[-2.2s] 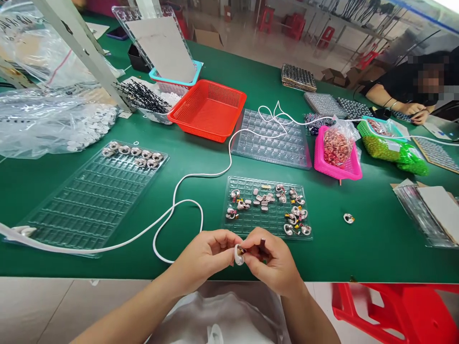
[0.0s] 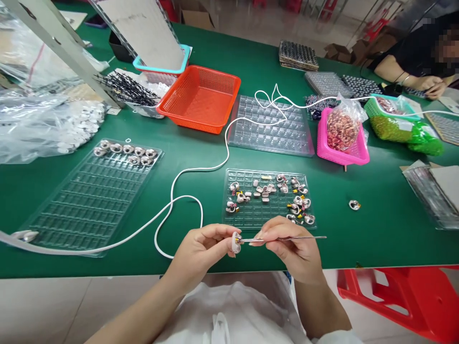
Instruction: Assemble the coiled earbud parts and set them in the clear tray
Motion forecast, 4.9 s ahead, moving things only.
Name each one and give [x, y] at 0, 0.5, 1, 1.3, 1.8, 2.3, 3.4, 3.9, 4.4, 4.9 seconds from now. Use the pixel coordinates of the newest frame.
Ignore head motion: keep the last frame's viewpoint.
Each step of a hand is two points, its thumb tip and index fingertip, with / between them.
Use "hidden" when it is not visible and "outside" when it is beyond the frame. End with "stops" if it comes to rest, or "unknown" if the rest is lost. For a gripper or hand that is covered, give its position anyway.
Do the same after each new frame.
white earbud shell: [236, 242] [239, 244] [241, 236] [241, 224] [232, 216] [232, 217] [235, 231] [235, 236] stops
metal tweezers: [283, 239] [286, 268] [301, 256] [285, 205] [274, 213] [261, 222] [261, 241] [266, 229] [265, 236] [267, 235]
small silver-white earbud battery: [265, 200] [265, 200] [265, 200] [265, 200] [256, 209] [245, 221] [239, 237] stops
left hand: [238, 238]/[240, 235] [241, 240]/[241, 239] [243, 233]/[244, 233] [246, 221]/[246, 225] [237, 214]/[238, 221] [235, 215]/[240, 215] [236, 228]/[241, 230] [236, 231]/[241, 229] [235, 236]/[243, 228] [235, 237]/[246, 227]
right hand: [268, 244]/[263, 239] [266, 261]/[250, 268] [285, 253]/[272, 251] [278, 208]/[269, 206] [270, 205]/[264, 209] [245, 223]/[247, 230] [243, 241]/[239, 239] [246, 237]/[244, 234] stops

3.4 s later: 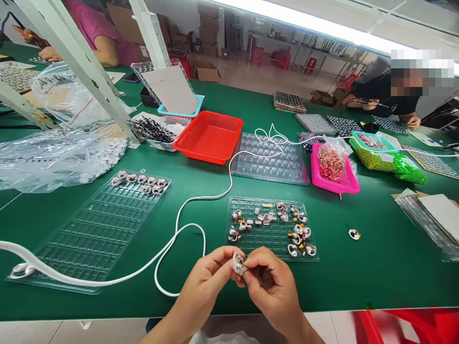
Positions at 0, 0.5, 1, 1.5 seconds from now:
metal tweezers: [264, 273] [268, 260] [267, 267] [269, 266]
left hand: [240, 259]/[245, 262] [240, 262]/[244, 260] [239, 268]/[247, 259] [239, 269]/[249, 258]

